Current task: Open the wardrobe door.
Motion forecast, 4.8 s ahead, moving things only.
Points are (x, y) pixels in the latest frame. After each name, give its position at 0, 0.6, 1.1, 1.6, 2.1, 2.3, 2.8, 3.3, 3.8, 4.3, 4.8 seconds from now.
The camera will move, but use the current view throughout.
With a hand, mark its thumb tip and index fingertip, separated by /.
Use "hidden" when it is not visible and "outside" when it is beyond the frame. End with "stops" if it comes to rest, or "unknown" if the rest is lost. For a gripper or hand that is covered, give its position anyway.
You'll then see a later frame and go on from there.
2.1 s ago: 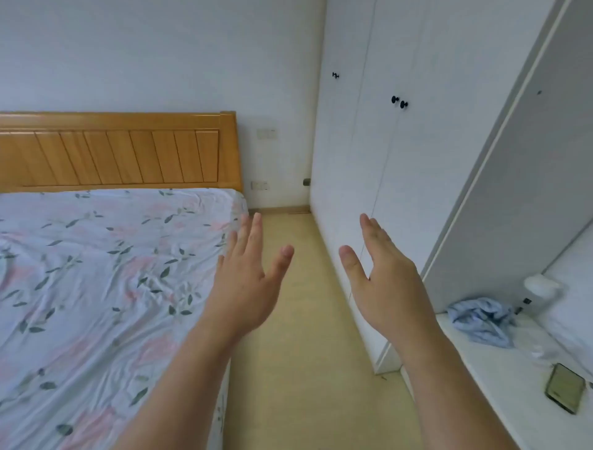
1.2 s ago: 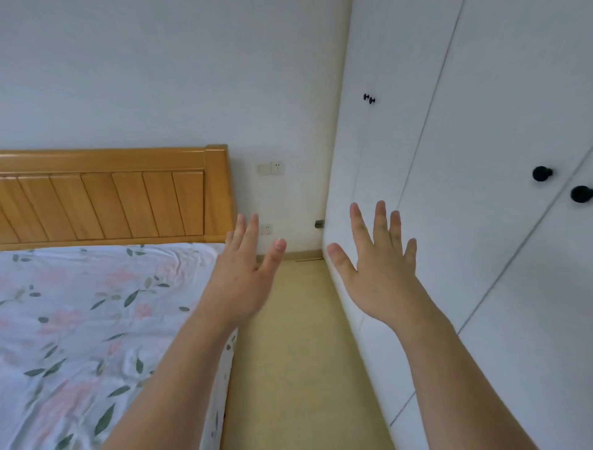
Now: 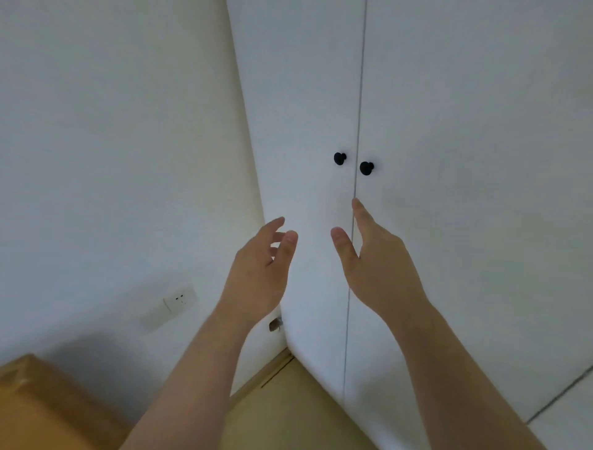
white wardrobe door with black knob: (304, 176) (304, 176) (298, 158) (275, 170) (260, 174) (249, 171) (202, 162) (197, 161) stops
white wardrobe door with black knob: (473, 204) (473, 204) (473, 204) (473, 204) (473, 204) (473, 204) (473, 204) (473, 204) (473, 204) (473, 204) (472, 184)
left hand: (290, 231)/(285, 215) (339, 177)/(335, 147) (320, 181)/(331, 157) (253, 198)/(263, 173) (216, 201)/(232, 176) (205, 206)/(214, 178) (131, 193)/(137, 178) (115, 198)/(118, 186) (147, 213)/(139, 183) (294, 179)/(300, 169) (319, 187)/(329, 175)
right hand: (338, 227)/(357, 194) (322, 198)/(360, 165) (316, 206)/(355, 168) (271, 168)/(290, 163) (234, 170)/(241, 184) (211, 172)/(219, 184) (133, 173)/(143, 193) (109, 171)/(110, 191) (160, 172)/(172, 164) (345, 173)/(363, 159) (350, 172)/(358, 171)

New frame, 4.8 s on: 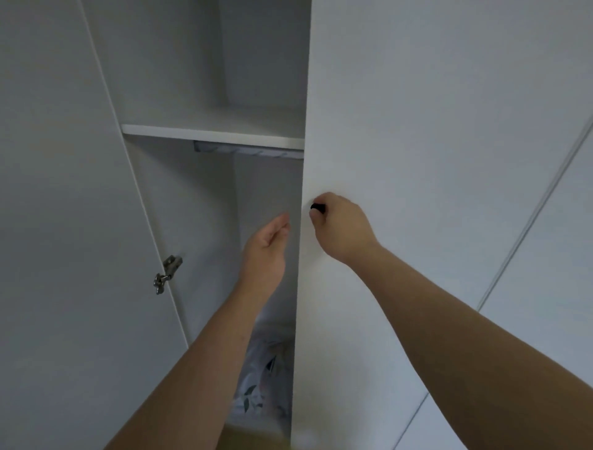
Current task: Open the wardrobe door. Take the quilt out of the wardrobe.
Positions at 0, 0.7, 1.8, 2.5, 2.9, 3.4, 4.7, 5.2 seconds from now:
white wardrobe door with black knob: (417, 204) (470, 287) outside (355, 408) stops
small floral quilt (pillow-like): (264, 380) (264, 380) (264, 380) (264, 380) (264, 380) (264, 380) (291, 394) (272, 432)
left hand: (284, 231)/(285, 215) (331, 245)/(368, 276) outside (357, 337)/(355, 357) (297, 369)/(294, 382) (298, 413)/(301, 416) (282, 398)/(286, 408) (263, 415)/(264, 449)
right hand: (316, 210)/(316, 207) (377, 279)/(390, 309) outside (392, 345)/(388, 359) (326, 366)/(325, 379) (325, 417)/(326, 422) (299, 401)/(295, 403) (286, 441)/(279, 442)

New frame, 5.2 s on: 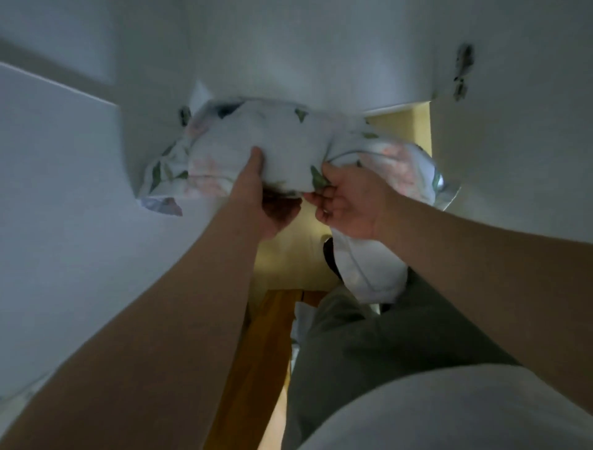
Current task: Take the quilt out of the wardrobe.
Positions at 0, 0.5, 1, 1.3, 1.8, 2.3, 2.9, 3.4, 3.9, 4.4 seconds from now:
left hand: (266, 144)/(289, 179) (291, 232)/(308, 269) (302, 390)/(303, 384) outside/(296, 384) outside unknown
right hand: (321, 167)/(311, 175) (388, 187)/(384, 229) unknown

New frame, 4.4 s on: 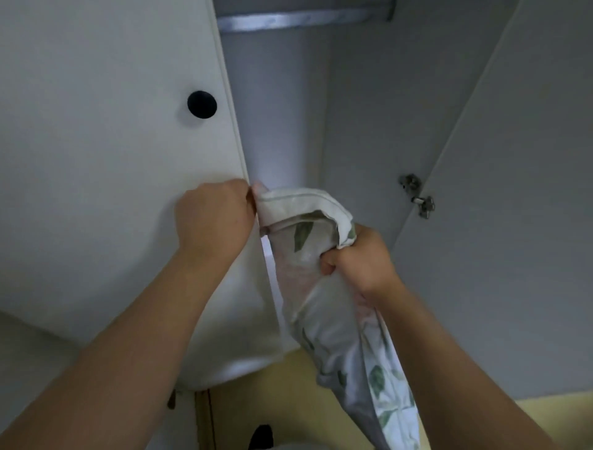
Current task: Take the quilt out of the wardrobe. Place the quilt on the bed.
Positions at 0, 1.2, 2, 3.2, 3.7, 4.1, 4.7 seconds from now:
white wardrobe door with black knob: (111, 158) hidden hidden (145, 144) (145, 144) (145, 144) hidden
white wardrobe door with black knob: (514, 223) (514, 223) (553, 182) (353, 112) (339, 107) (342, 97) (342, 97)
small floral quilt (pillow-like): (334, 311) outside outside (420, 358) (438, 370) (550, 429) outside
left hand: (245, 191)/(230, 215) outside outside (343, 217)/(369, 181) (350, 208)/(356, 200) (448, 289)/(468, 270) outside
right hand: (325, 268)/(333, 255) outside outside (473, 317)/(489, 297) (498, 334)/(516, 315) outside unknown

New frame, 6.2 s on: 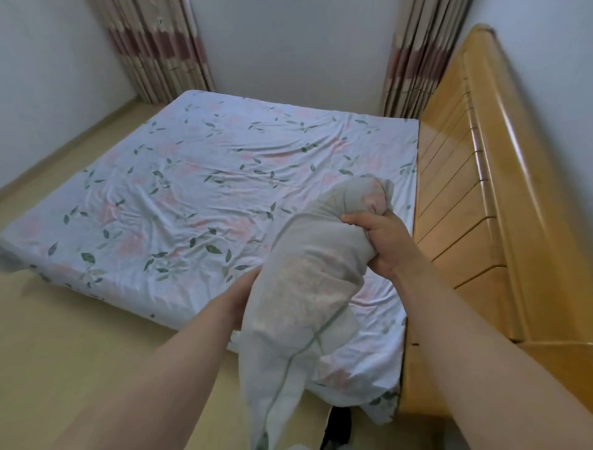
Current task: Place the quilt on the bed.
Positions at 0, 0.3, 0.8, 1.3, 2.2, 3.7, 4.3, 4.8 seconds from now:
small floral quilt (pillow-like): (310, 288) (321, 250) (374, 178) (354, 244) (346, 240) (364, 272) (359, 278) (353, 285)
left hand: (277, 266)/(293, 279) (299, 215)/(309, 240) (334, 170)/(334, 181) (311, 296)/(302, 298) (326, 261)/(303, 257) (303, 329)/(292, 333) (282, 337)/(277, 340) (290, 322)/(281, 330)
right hand: (343, 222)/(342, 212) (367, 190)/(368, 182) (409, 159)/(412, 170) (392, 311)/(395, 316) (375, 267)/(373, 282) (399, 367)/(398, 373) (419, 370)/(415, 372) (360, 328)/(358, 335)

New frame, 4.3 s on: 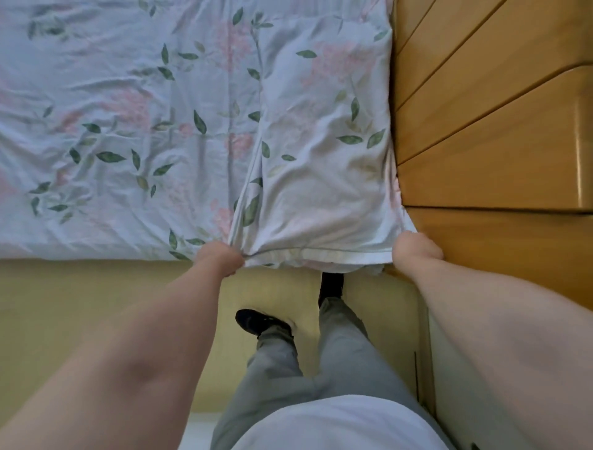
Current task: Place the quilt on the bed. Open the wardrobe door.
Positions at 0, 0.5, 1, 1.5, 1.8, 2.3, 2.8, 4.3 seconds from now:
small floral quilt (pillow-like): (320, 144) (314, 157) stops
left hand: (237, 261)/(231, 266) (233, 255)/(225, 266) (26, 299)/(38, 296) outside outside unknown
right hand: (412, 246)/(406, 245) (333, 230)/(331, 236) (89, 240)/(97, 251) outside outside unknown

